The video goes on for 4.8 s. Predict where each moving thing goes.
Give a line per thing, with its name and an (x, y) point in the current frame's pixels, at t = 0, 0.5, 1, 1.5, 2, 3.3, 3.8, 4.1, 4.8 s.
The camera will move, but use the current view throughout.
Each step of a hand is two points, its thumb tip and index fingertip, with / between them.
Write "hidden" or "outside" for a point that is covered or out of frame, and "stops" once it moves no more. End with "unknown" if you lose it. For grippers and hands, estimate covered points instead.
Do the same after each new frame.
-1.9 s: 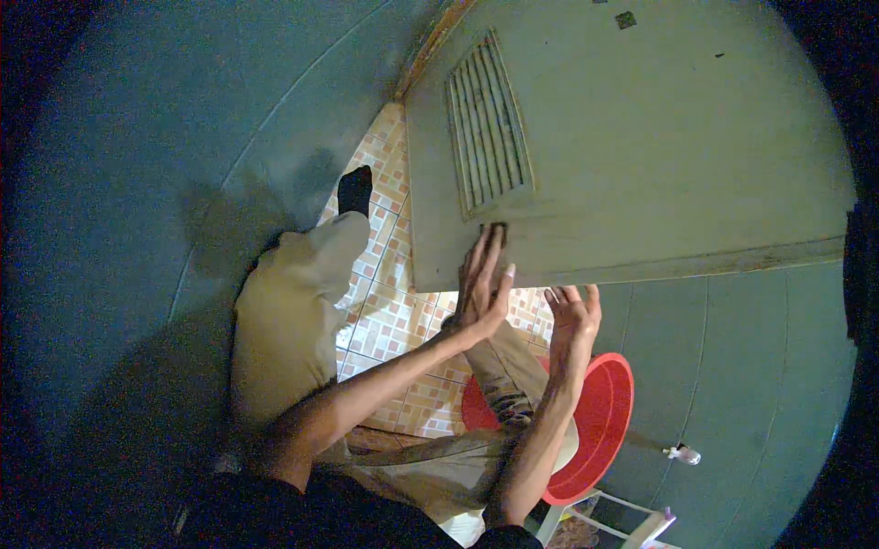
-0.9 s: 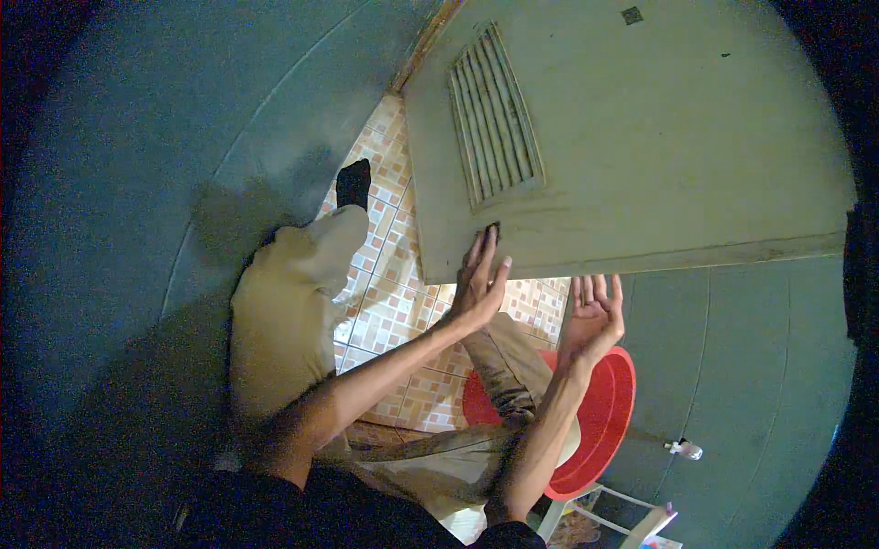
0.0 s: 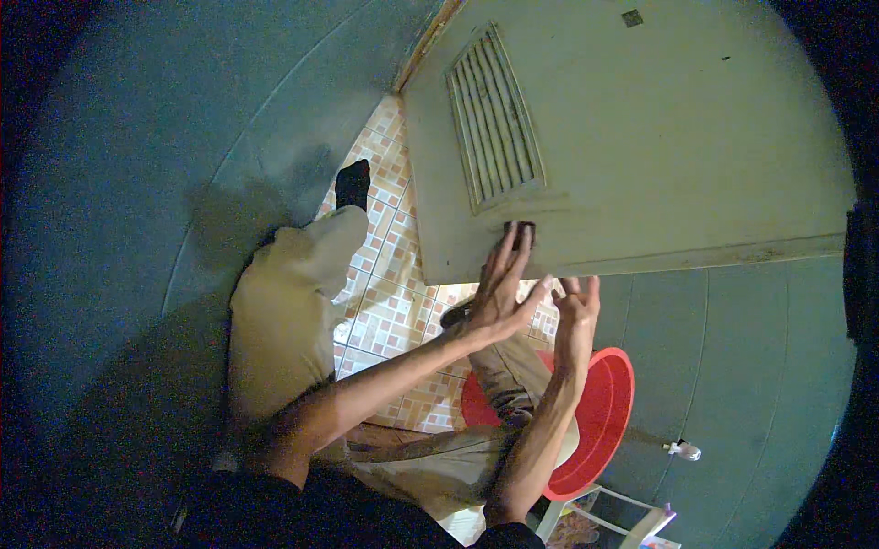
small dark scouring pad: (521, 233) (522, 236) (513, 235) (498, 228) (492, 231) (514, 232) (514, 232) (525, 233) (518, 235)
left hand: (542, 279)/(519, 227) (540, 276)/(525, 228) (531, 270)/(511, 228) (514, 263)/(497, 222) (510, 259)/(489, 224) (529, 267)/(517, 224) (525, 266)/(514, 223) (530, 271)/(522, 226) (532, 275)/(519, 230)
right hand: (569, 292)/(585, 269) (574, 293)/(581, 264) (551, 302)/(576, 255) (545, 302)/(562, 257) (548, 295)/(564, 257) (564, 294)/(571, 267) (565, 294)/(575, 264) (555, 294)/(569, 263) (557, 296)/(569, 266)

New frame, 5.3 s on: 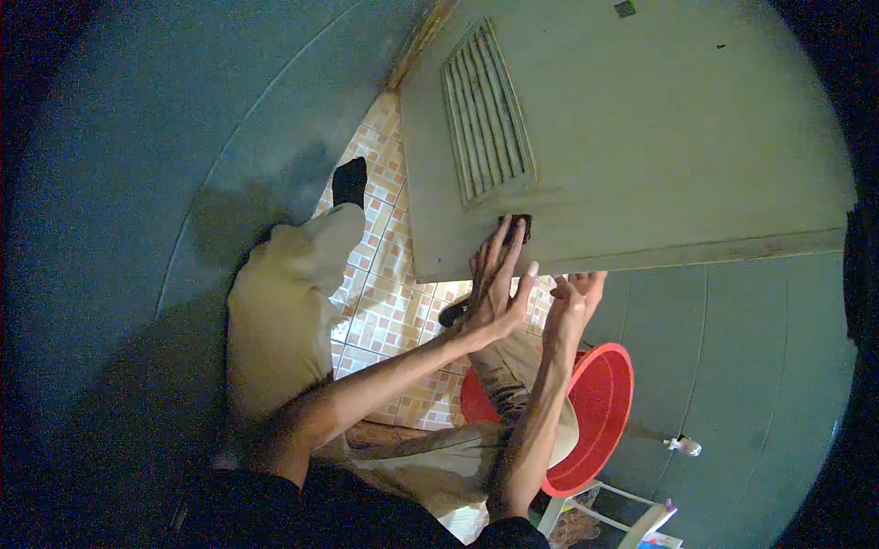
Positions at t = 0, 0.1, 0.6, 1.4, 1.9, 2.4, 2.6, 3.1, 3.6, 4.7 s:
small dark scouring pad: (516, 228) (517, 229) (517, 229) (501, 228) (493, 230) (492, 230) (490, 229) (553, 232) (478, 228) (533, 230)
left hand: (534, 266)/(518, 219) (532, 265)/(519, 220) (532, 264)/(519, 220) (517, 261)/(503, 221) (508, 255)/(489, 223) (509, 254)/(488, 222) (509, 255)/(487, 223) (553, 283)/(550, 227) (498, 247)/(477, 220) (544, 281)/(533, 225)
right hand: (560, 278)/(583, 246) (554, 281)/(573, 248) (558, 284)/(583, 247) (556, 284)/(573, 256) (559, 284)/(574, 251) (590, 263)/(574, 243) (582, 270)/(564, 252) (581, 277)/(564, 256) (555, 281)/(549, 268) (563, 284)/(553, 272)

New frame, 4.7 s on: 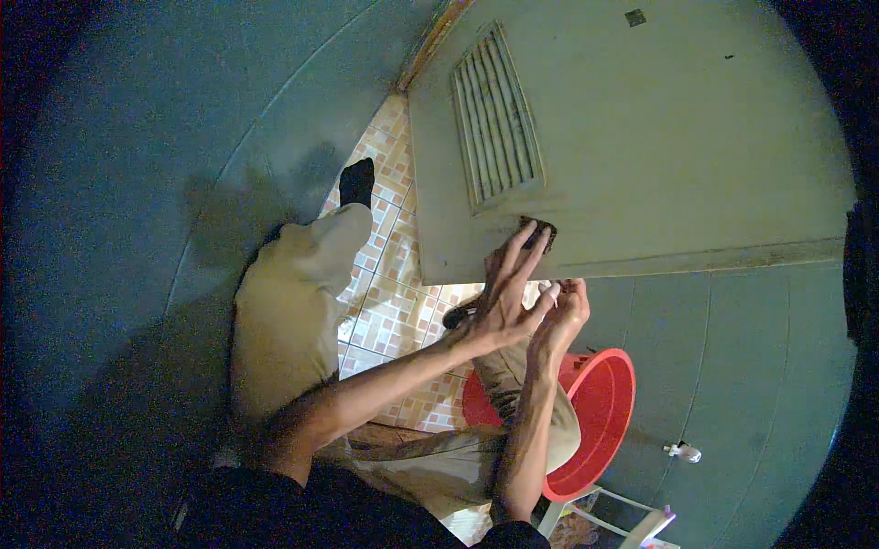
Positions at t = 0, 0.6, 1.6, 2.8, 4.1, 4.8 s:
small dark scouring pad: (538, 235) (478, 225) (513, 236) (517, 238) (490, 232) (547, 245)
left hand: (548, 286)/(538, 229) (492, 251)/(476, 223) (516, 278)/(513, 232) (534, 282)/(521, 231) (506, 262)/(488, 224) (549, 288)/(553, 238)

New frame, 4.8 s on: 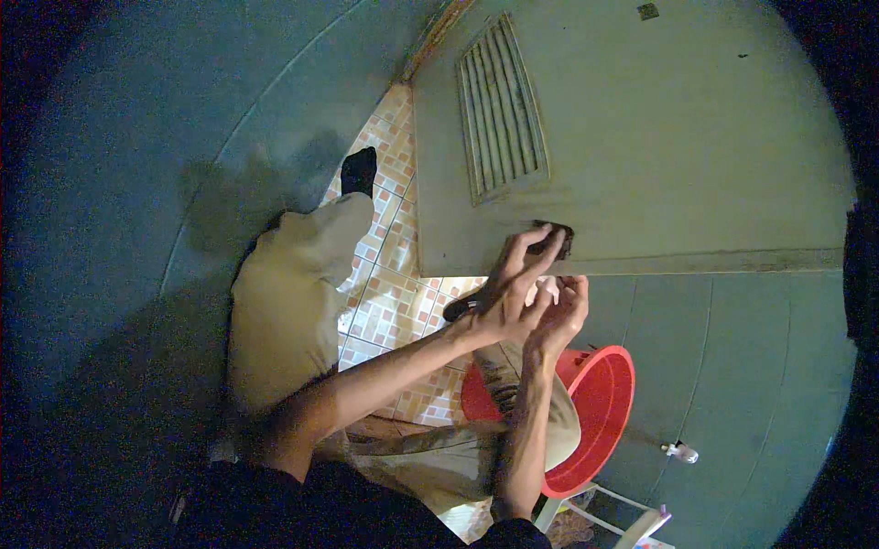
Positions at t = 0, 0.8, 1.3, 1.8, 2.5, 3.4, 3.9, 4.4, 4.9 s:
small dark scouring pad: (552, 239) (456, 225) (535, 220) (514, 219) (519, 215) (547, 185) (520, 187) (507, 196) (505, 202)
left hand: (553, 283)/(558, 232) (470, 233)/(466, 229) (548, 265)/(541, 214) (518, 252)/(518, 212) (538, 254)/(522, 207) (566, 227)/(544, 178) (540, 221)/(518, 179) (531, 232)/(505, 187) (525, 238)/(503, 193)

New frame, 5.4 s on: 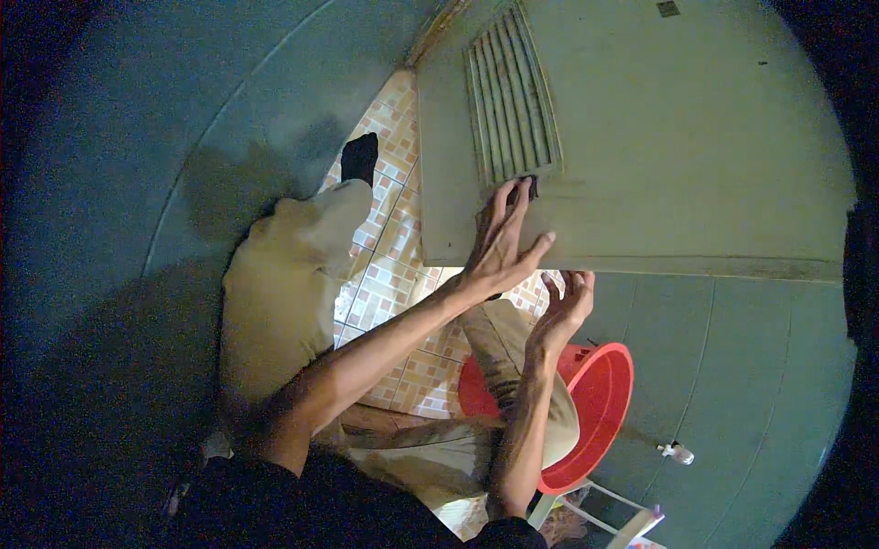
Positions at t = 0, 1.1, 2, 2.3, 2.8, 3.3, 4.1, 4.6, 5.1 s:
small dark scouring pad: (522, 189) (495, 195) (490, 197) (500, 194) (491, 192) (476, 195) (482, 197) (531, 205) (506, 206)
left hand: (544, 239)/(521, 181) (525, 232)/(499, 186) (521, 231)/(491, 189) (530, 231)/(500, 183) (527, 234)/(502, 184) (506, 225)/(478, 185) (506, 216)/(483, 192) (539, 260)/(537, 201) (531, 239)/(506, 201)

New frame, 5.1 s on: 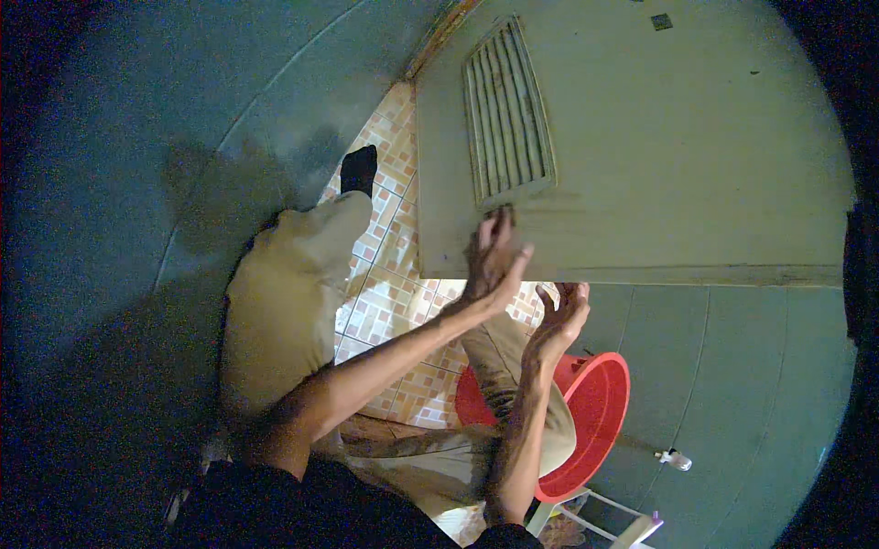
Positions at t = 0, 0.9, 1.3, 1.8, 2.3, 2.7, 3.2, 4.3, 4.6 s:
small dark scouring pad: (501, 218) (512, 217) (513, 224) (506, 221) (502, 226) (514, 227) (498, 229) (499, 219) (588, 208)
left hand: (525, 250)/(501, 213) (534, 255)/(512, 209) (525, 266)/(518, 218) (532, 254)/(508, 214) (514, 261)/(501, 220) (537, 260)/(512, 220) (512, 254)/(494, 222) (515, 226)/(492, 209) (611, 260)/(582, 198)
right hand: (587, 294)/(571, 270) (586, 293)/(567, 270) (588, 292)/(567, 268) (590, 290)/(568, 271) (590, 294)/(570, 271) (595, 297)/(573, 274) (604, 301)/(577, 274) (590, 296)/(565, 265) (581, 303)/(560, 271)

